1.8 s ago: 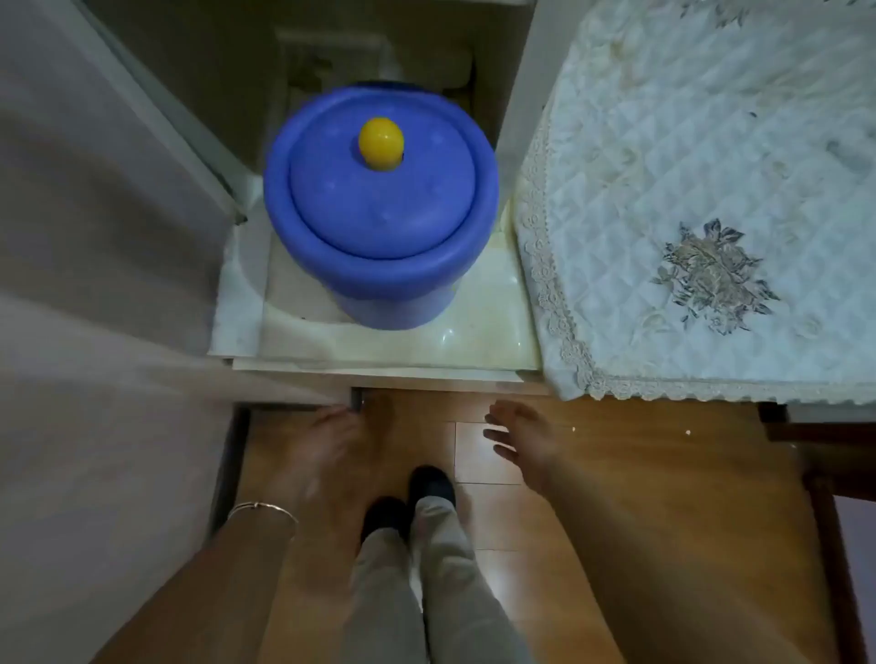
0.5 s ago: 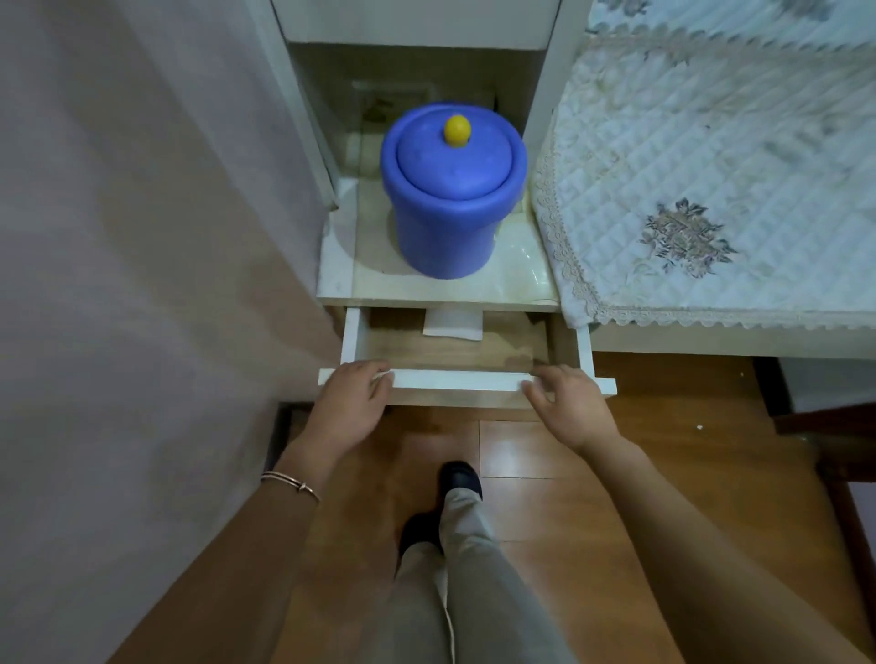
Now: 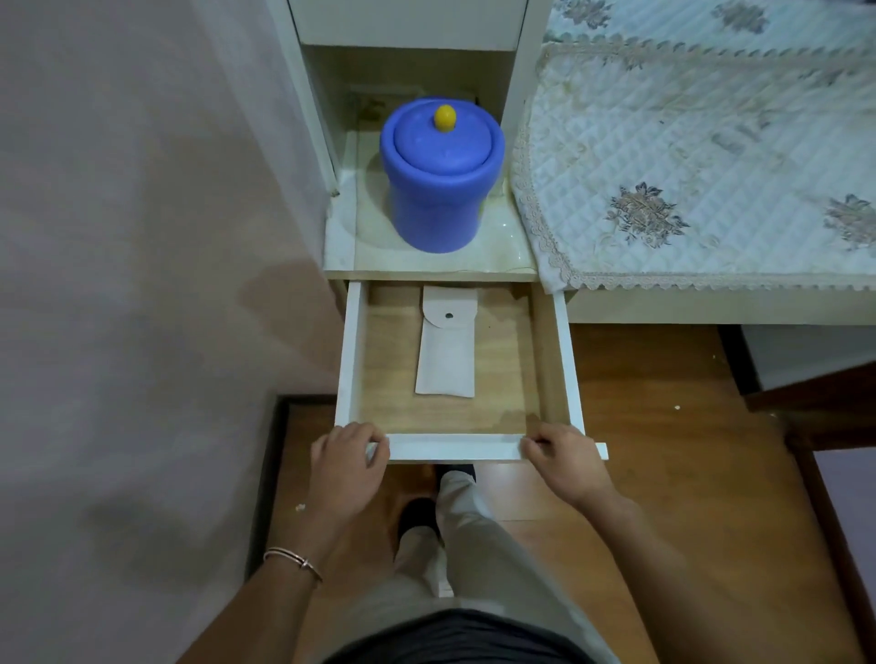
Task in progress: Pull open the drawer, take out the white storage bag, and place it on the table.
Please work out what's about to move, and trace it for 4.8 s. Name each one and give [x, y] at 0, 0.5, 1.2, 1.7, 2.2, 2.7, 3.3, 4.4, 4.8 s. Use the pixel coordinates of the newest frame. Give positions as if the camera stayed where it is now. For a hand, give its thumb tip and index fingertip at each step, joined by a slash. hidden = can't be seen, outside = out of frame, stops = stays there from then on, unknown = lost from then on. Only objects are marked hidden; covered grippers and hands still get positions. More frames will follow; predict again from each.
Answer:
small white drawer with wooden bottom: [463, 383] [458, 381] [461, 384] [461, 384] [461, 384] [461, 384] [461, 384] [458, 357] [458, 317]
white storage pouch with snap: [448, 342] [448, 342] [445, 332] [465, 343] [560, 272] [588, 182] [606, 180] [606, 188] [606, 188]
left hand: [380, 434]/[385, 444] [377, 446]/[384, 437] [363, 401]/[337, 379] [365, 402]/[347, 380] [375, 372]/[364, 343] [376, 362]/[365, 342] [373, 365]/[370, 350] [362, 406]/[358, 378] [365, 329]/[363, 266]
right hand: [525, 440]/[528, 455] [518, 432]/[533, 451] [439, 362]/[470, 359] [476, 363]/[486, 358] [570, 304]/[576, 301] [575, 190]/[609, 172] [569, 208]/[600, 187] [508, 420]/[520, 397] [507, 326]/[517, 264]

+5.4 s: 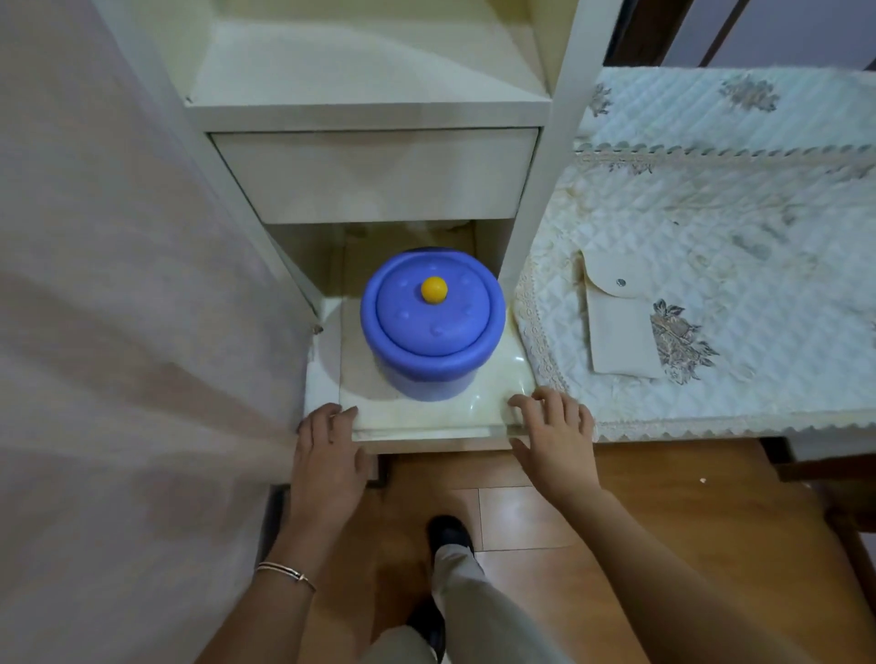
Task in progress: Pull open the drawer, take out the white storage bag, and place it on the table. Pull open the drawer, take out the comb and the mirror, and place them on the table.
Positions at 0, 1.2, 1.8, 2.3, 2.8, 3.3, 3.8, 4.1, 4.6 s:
wide white drawer: hidden [743, 432] [743, 432] [743, 432] [738, 433] [733, 434] [758, 461] [800, 467] [805, 503]
left hand: [358, 457]/[351, 414] outside outside [738, 578]/[764, 592] [748, 560]/[740, 556] [650, 451]/[659, 437] [692, 517]/[704, 505] [727, 488]/[709, 469] [749, 545]/[744, 560]
right hand: [516, 449]/[517, 405] outside outside outside outside [809, 438]/[812, 433] outside/[861, 497] outside outside

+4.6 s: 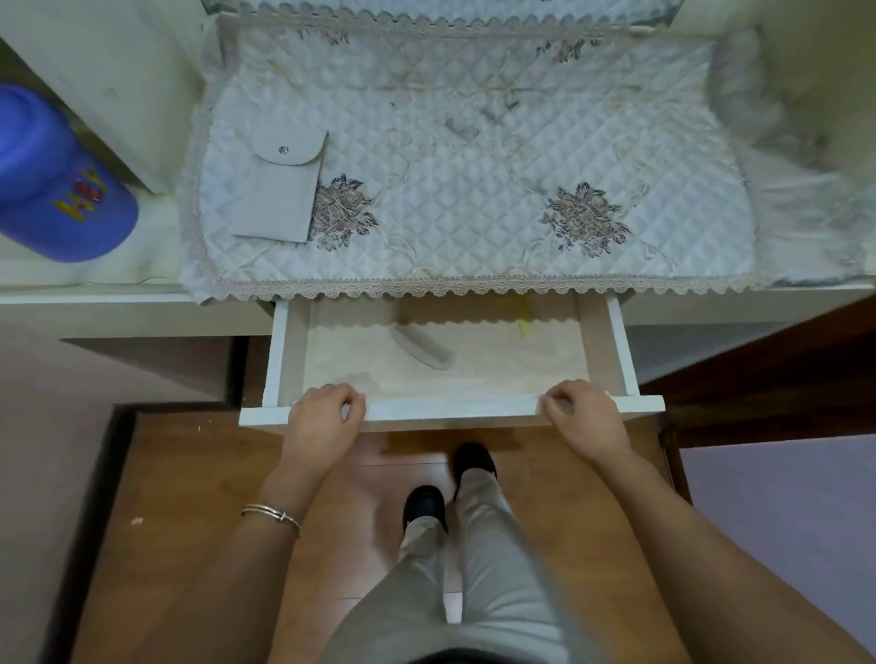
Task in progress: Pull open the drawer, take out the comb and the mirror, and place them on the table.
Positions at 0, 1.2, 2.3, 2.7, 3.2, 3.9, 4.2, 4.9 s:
wide white drawer: [452, 367] [451, 424] [455, 433] [455, 433] [455, 433] [455, 433] [455, 433] [454, 411]
white comb: [423, 345] [423, 345] [422, 415] [410, 427] [357, 249] [375, 193] stops
yellow hand mirror: [520, 312] [520, 312] [522, 326] [507, 338] [455, 212] [449, 166] [450, 174] [450, 174]
left hand: [356, 393]/[356, 409] [371, 463]/[364, 485] [423, 409]/[410, 404] [407, 423]/[404, 416] [354, 253]/[347, 239] [361, 179]/[356, 175] [359, 271]/[364, 259] [361, 545]/[362, 501]
right hand: [545, 395]/[546, 400] [550, 466]/[568, 496] [517, 404]/[536, 397] [495, 403]/[504, 408] [459, 300]/[466, 296] [443, 203]/[456, 196] [484, 260]/[480, 249] [532, 522]/[540, 492]

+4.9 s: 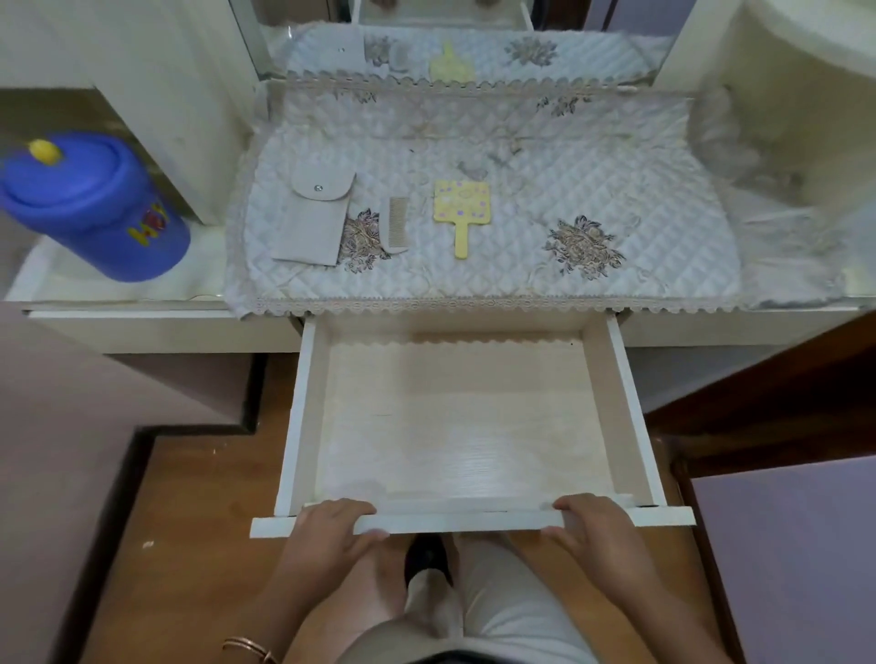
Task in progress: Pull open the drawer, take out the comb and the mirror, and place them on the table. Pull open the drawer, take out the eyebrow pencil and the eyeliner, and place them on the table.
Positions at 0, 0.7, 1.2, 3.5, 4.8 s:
wide white drawer: [465, 427] [459, 365] [459, 346] [601, 309] [601, 309]
small white drawer with wooden bottom: [732, 329] [732, 329] [732, 329] [732, 329] [725, 353]
left hand: [382, 529]/[380, 502] [396, 356]/[380, 297] [386, 334]/[378, 298] [658, 393]/[666, 399] [647, 385]/[657, 384]
right hand: [541, 523]/[548, 496] [524, 362]/[533, 298] [532, 333]/[531, 295] [835, 444]/[820, 441] [774, 382]/[760, 383]

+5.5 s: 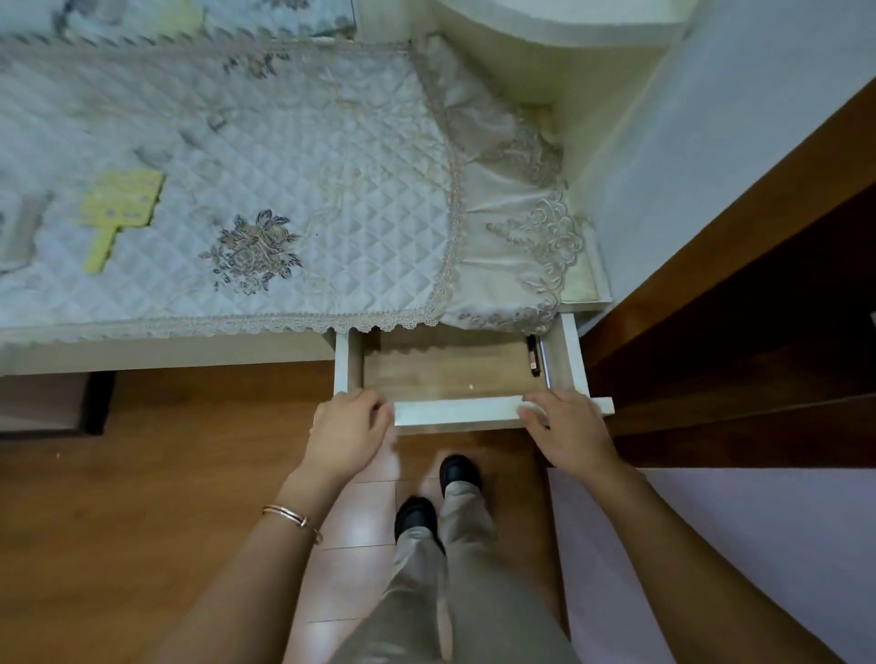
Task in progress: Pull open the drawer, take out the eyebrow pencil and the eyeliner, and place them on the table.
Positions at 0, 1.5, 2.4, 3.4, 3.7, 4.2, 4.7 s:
small white drawer with wooden bottom: [463, 381] [456, 421] [456, 421] [456, 421] [456, 421] [456, 421] [462, 435]
black eyeliner pen: [532, 356] [532, 356] [415, 420] [322, 237] [327, 213] [335, 220] [335, 220]
thin pink eyebrow pencil: [545, 364] [545, 364] [539, 396] [409, 242] [416, 223] stops
left hand: [389, 399]/[382, 414] [542, 412]/[527, 415] [421, 436]/[414, 439] [329, 228]/[323, 230] [328, 205]/[317, 209] [338, 323]/[345, 315] [364, 534]/[355, 527]
right hand: [521, 404]/[522, 396] [550, 472]/[551, 489] [538, 413]/[552, 403] [413, 238]/[414, 217] [416, 219]/[418, 205] [456, 306]/[449, 289] [498, 529]/[522, 507]

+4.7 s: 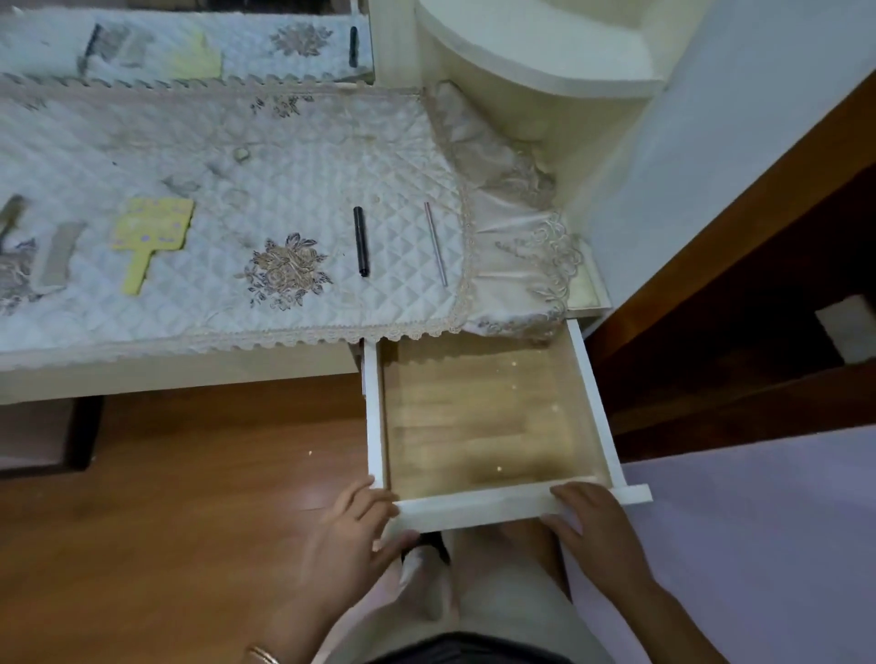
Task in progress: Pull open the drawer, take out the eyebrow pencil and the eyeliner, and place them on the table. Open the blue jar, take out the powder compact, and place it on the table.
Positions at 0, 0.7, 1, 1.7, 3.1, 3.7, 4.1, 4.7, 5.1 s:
small white drawer with wooden bottom: [490, 431] [478, 364] [459, 342] [459, 338] hidden hidden hidden hidden hidden
left hand: [413, 524]/[397, 524] [390, 399]/[376, 337] [375, 363]/[374, 315] [320, 425]/[328, 411] outside outside outside outside outside
right hand: [533, 512]/[546, 497] [515, 392]/[521, 319] [511, 338]/[509, 295] [500, 369]/[500, 324] outside outside outside outside outside

